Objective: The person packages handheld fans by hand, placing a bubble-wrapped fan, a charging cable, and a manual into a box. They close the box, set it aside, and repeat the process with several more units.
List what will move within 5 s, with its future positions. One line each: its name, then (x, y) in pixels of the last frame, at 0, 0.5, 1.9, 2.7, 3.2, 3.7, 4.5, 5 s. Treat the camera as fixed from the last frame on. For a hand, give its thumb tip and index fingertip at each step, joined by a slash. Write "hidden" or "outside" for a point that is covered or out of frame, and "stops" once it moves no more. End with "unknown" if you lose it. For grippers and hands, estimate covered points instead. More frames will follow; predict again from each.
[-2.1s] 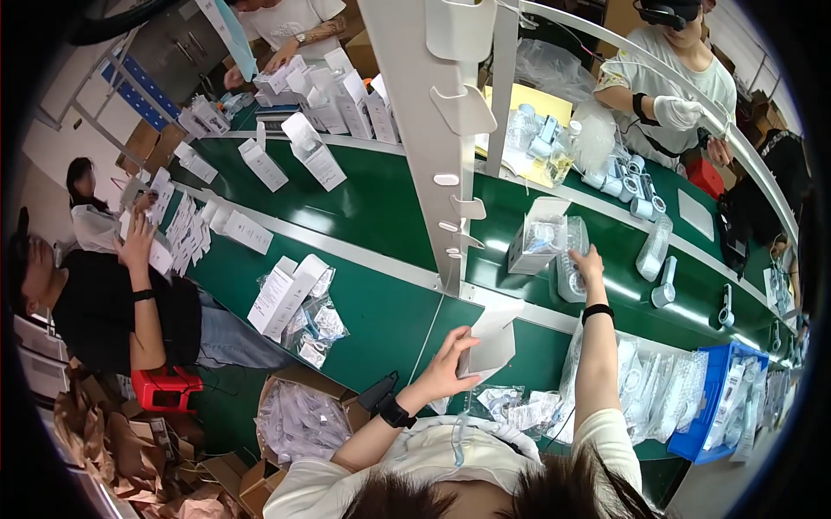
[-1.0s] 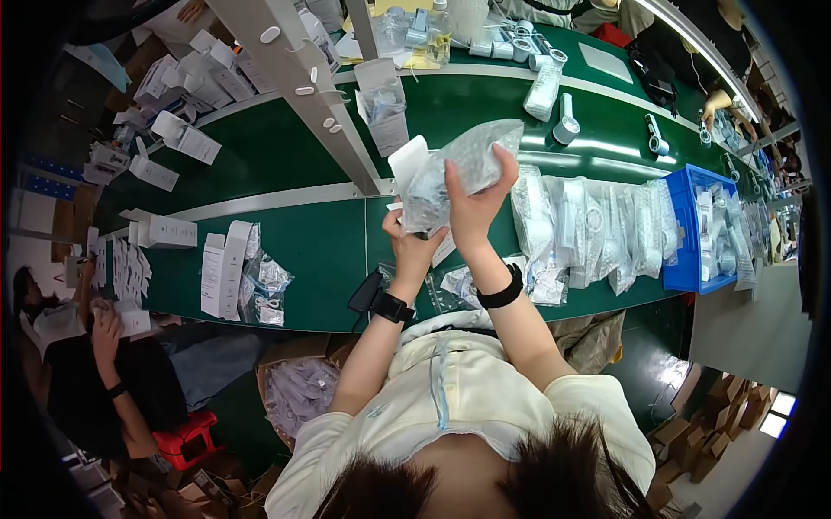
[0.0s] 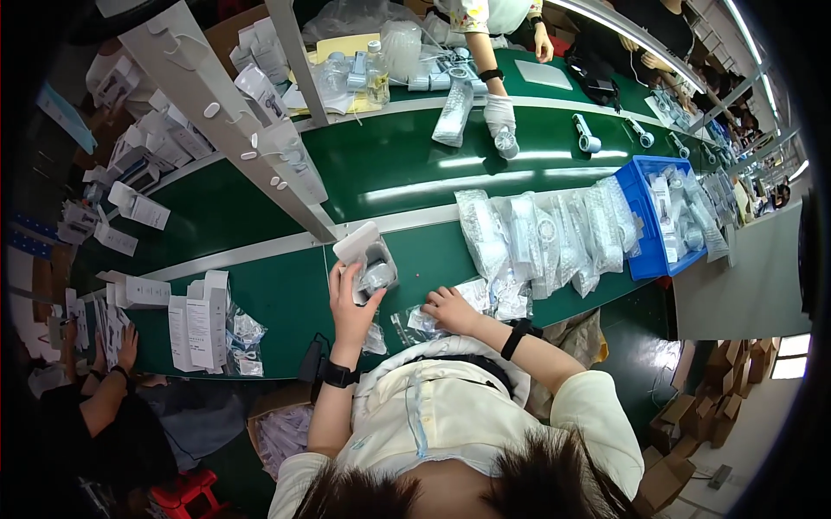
white fan box: (367, 263) (359, 269) (234, 195) stops
white fan box: (216, 320) (216, 320) (351, 281) (362, 238) (381, 224) (381, 251) (372, 251) (369, 252)
bubble-wrapped fan: (375, 272) (373, 269) (347, 146) (347, 146) (347, 146) hidden hidden hidden
bubble-wrapped fan: (454, 110) (454, 110) (454, 110) (435, 95) (409, 183) (394, 260) (374, 247) (369, 255)
clear bag with cable and manual: (432, 318) (403, 269) hidden hidden hidden hidden hidden hidden
clear bag with cable and manual: hidden (455, 312) (455, 312) (455, 312) (455, 312) (430, 298) (374, 266) (378, 269)
left hand: (382, 291)/(358, 269) (361, 268)/(350, 264) (359, 309)/(332, 268) (373, 287)/(353, 247) (408, 262)/(377, 241) (390, 278)/(355, 258) (360, 256)/(352, 256) (366, 254)/(359, 253)
right hand: (438, 323)/(429, 309) (427, 258)/(428, 250) (452, 118)/(462, 105) (455, 96)/(465, 88) (416, 205)/(455, 172) (425, 294)/(421, 266) (400, 269)/(401, 265) (395, 288)/(386, 278)

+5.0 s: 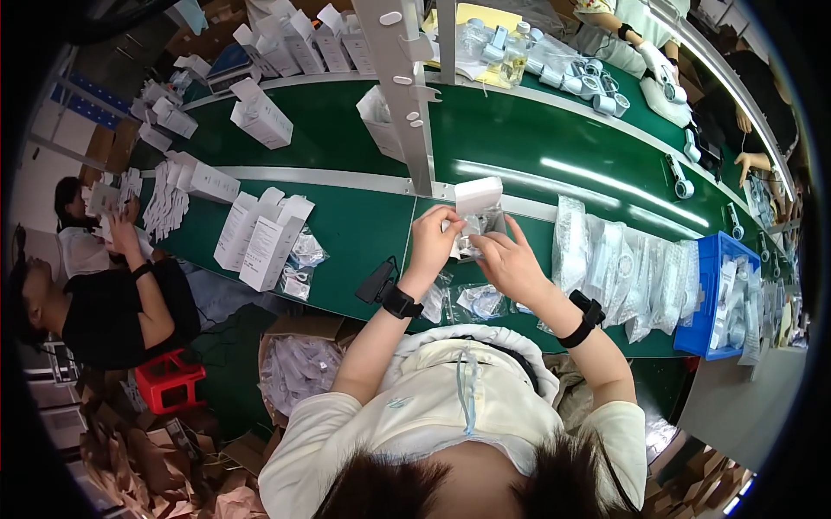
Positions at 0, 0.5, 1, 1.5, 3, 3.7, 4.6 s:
white fan box: (478, 221) (472, 221) (474, 200) (538, 128) (521, 129) stops
white fan box: (273, 247) (273, 247) (276, 234) (461, 230) (503, 226) (506, 240) (491, 230)
bubble-wrapped fan: (479, 224) (477, 224) (467, 208) (533, 123) (485, 115) (485, 115) hidden
bubble-wrapped fan: (569, 243) (569, 243) (569, 243) (569, 243) (540, 191) (496, 254) (493, 235)
clear bag with cable and manual: hidden hidden hidden (535, 293) hidden (526, 294) (489, 246)
left hand: (460, 222)/(454, 219) (456, 227)/(449, 219) (281, 248)/(261, 217) (458, 264)/(451, 215) (507, 258)/(484, 232) (486, 264)/(478, 247) (474, 242)/(469, 231)
right hand: (477, 265)/(474, 252) (479, 273)/(479, 256) (465, 242)/(497, 179) (528, 161)/(567, 131) (512, 217)/(543, 190) (531, 297)/(533, 274) (497, 279)/(503, 244)

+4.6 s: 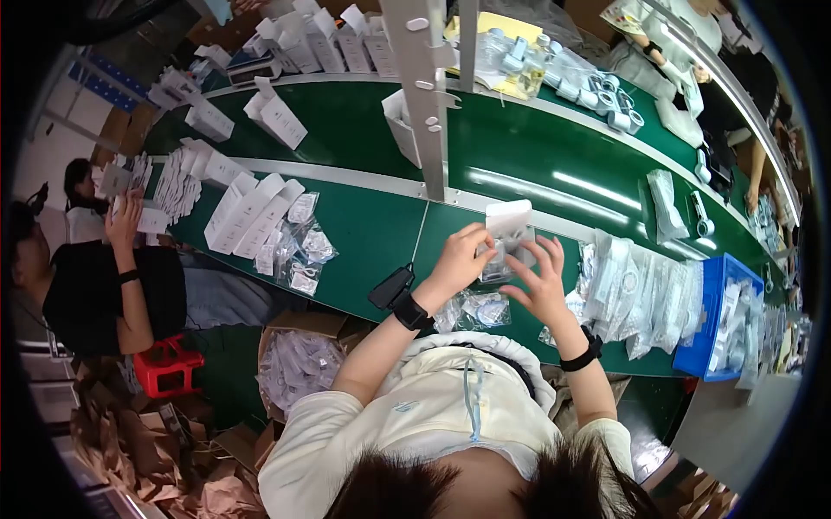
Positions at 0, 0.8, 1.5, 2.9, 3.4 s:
white fan box: (506, 241) (574, 138) (487, 134) stops
white fan box: (267, 219) (302, 215) (465, 261) (490, 226) (491, 228)
bubble-wrapped fan: (509, 247) (581, 127) (501, 127) stops
bubble-wrapped fan: (606, 276) (606, 276) (610, 264) (509, 233) (500, 238)
clear bag with cable and manual: (487, 309) (487, 309) (487, 309) (487, 309) (514, 280)
left hand: (485, 251)/(482, 240) (295, 243)/(285, 185) (478, 252)/(469, 212) (503, 263)/(478, 227) (482, 241)/(478, 232)
right hand: (506, 290)/(514, 256) (542, 173)/(588, 150) (588, 285)/(614, 264) (516, 270)/(523, 247) (530, 293)/(533, 278)

